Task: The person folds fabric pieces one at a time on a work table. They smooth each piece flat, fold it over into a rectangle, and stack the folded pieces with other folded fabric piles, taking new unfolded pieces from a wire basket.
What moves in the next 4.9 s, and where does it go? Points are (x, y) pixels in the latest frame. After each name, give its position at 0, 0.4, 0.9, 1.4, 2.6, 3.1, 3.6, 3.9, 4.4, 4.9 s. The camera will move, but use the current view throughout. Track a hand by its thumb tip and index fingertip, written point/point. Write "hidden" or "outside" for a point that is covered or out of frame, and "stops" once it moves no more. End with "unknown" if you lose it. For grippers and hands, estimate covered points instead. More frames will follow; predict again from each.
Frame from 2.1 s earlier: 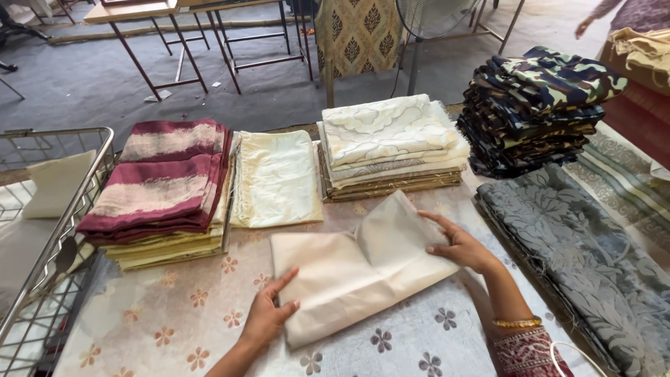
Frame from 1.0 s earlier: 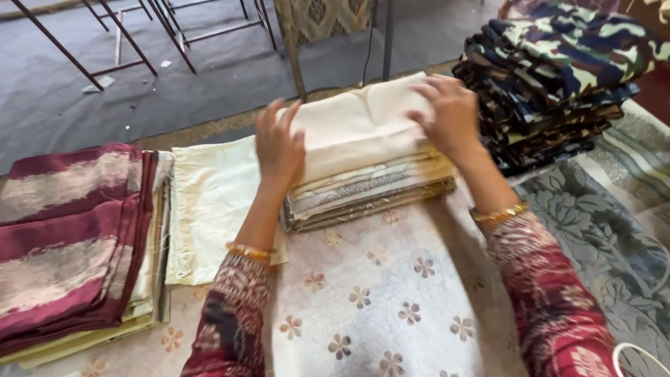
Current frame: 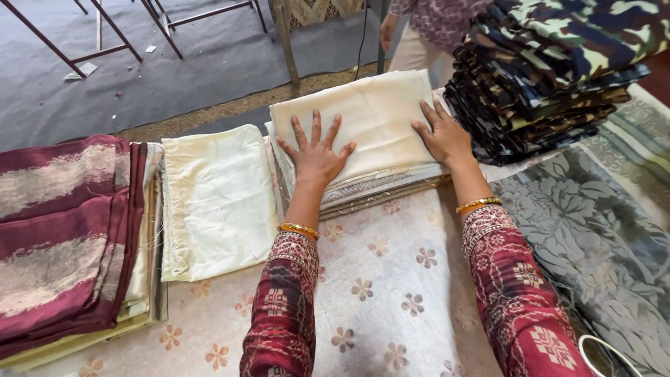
cream folded fabric piece: (358, 124) (374, 106) stops
grey-beige sheer fabric piece: outside outside outside outside outside outside outside outside (354, 271) (352, 317)
left hand: (354, 143)/(338, 116) (352, 158)/(334, 130) unknown
right hand: (410, 125)/(419, 100) (467, 142)/(505, 104) (371, 253)/(376, 223) (356, 268)/(349, 242) (358, 267)/(353, 241) (358, 267)/(353, 240) (355, 267)/(349, 241) (353, 271)/(348, 245) (383, 250)/(370, 234) (378, 310)/(364, 286)

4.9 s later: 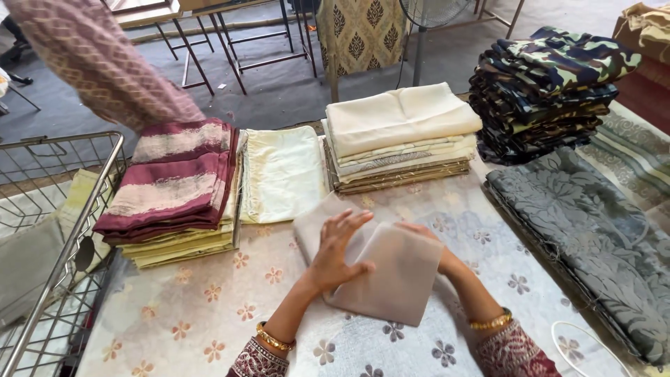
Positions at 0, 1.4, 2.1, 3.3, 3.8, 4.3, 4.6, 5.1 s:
grey-beige sheer fabric piece: (377, 262) (386, 263) (404, 269) (393, 266) (399, 267) (392, 271) (398, 271) (405, 270)
left hand: (371, 259)/(364, 218) (352, 295)/(360, 298) (402, 244)/(402, 238) outside/(456, 329) (449, 353)/(453, 320) (387, 313)/(391, 307) (353, 243)/(376, 243) (331, 233)/(361, 224)
right hand: (397, 253)/(387, 236) (447, 283)/(447, 251) (426, 361)/(406, 309) (474, 350)/(447, 290) (448, 310)/(437, 279) (428, 373)/(406, 340) (418, 362)/(399, 337) (420, 353)/(407, 337)

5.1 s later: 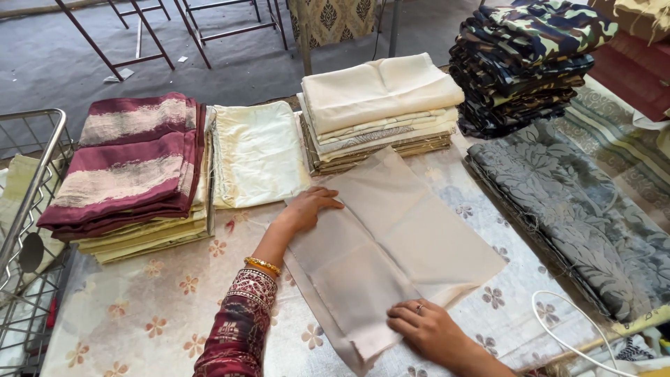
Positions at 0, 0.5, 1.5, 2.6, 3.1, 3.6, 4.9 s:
grey-beige sheer fabric piece: (387, 251) (414, 267) (436, 223) (370, 245) (367, 245) stops
left hand: (310, 216)/(342, 206) (319, 259)/(352, 237) (373, 216)/(366, 213) (309, 265)/(303, 260) (307, 269)/(285, 239) (307, 261)/(322, 223) (366, 265)/(364, 233)
right hand: (403, 333)/(391, 319) (494, 313)/(491, 308) (508, 222)/(504, 217) (449, 229)/(444, 237) (442, 235)/(454, 241) (439, 240)/(441, 209) (410, 254)/(406, 224)

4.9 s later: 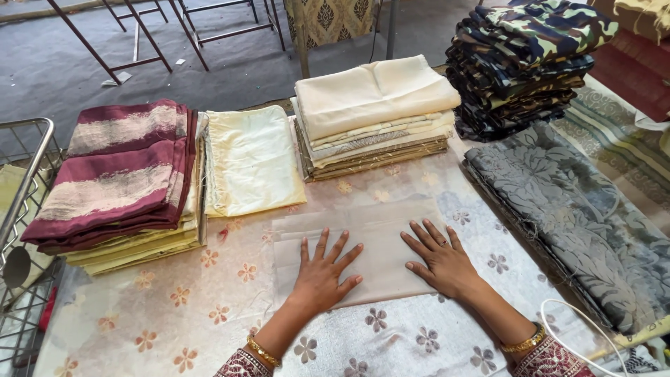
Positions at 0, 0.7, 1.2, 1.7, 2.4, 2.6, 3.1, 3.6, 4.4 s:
grey-beige sheer fabric piece: (359, 253) (362, 253) (362, 252) (360, 254) (363, 250) (362, 248) (363, 276) (361, 276) (358, 262)
left hand: (362, 277)/(361, 244) (362, 278)/(361, 245) (362, 277)/(362, 245) (358, 283)/(368, 264) (287, 295)/(302, 277) (288, 273)/(292, 264) (282, 253)/(264, 225) (289, 283)/(292, 248) (293, 280)/(279, 235)
right hand: (407, 265)/(404, 233) (411, 263)/(405, 234) (416, 262)/(411, 235) (429, 276)/(425, 259) (451, 275)/(441, 259) (454, 259)/(447, 250) (433, 228)/(444, 209) (434, 258)/(426, 225) (433, 255)/(428, 214)

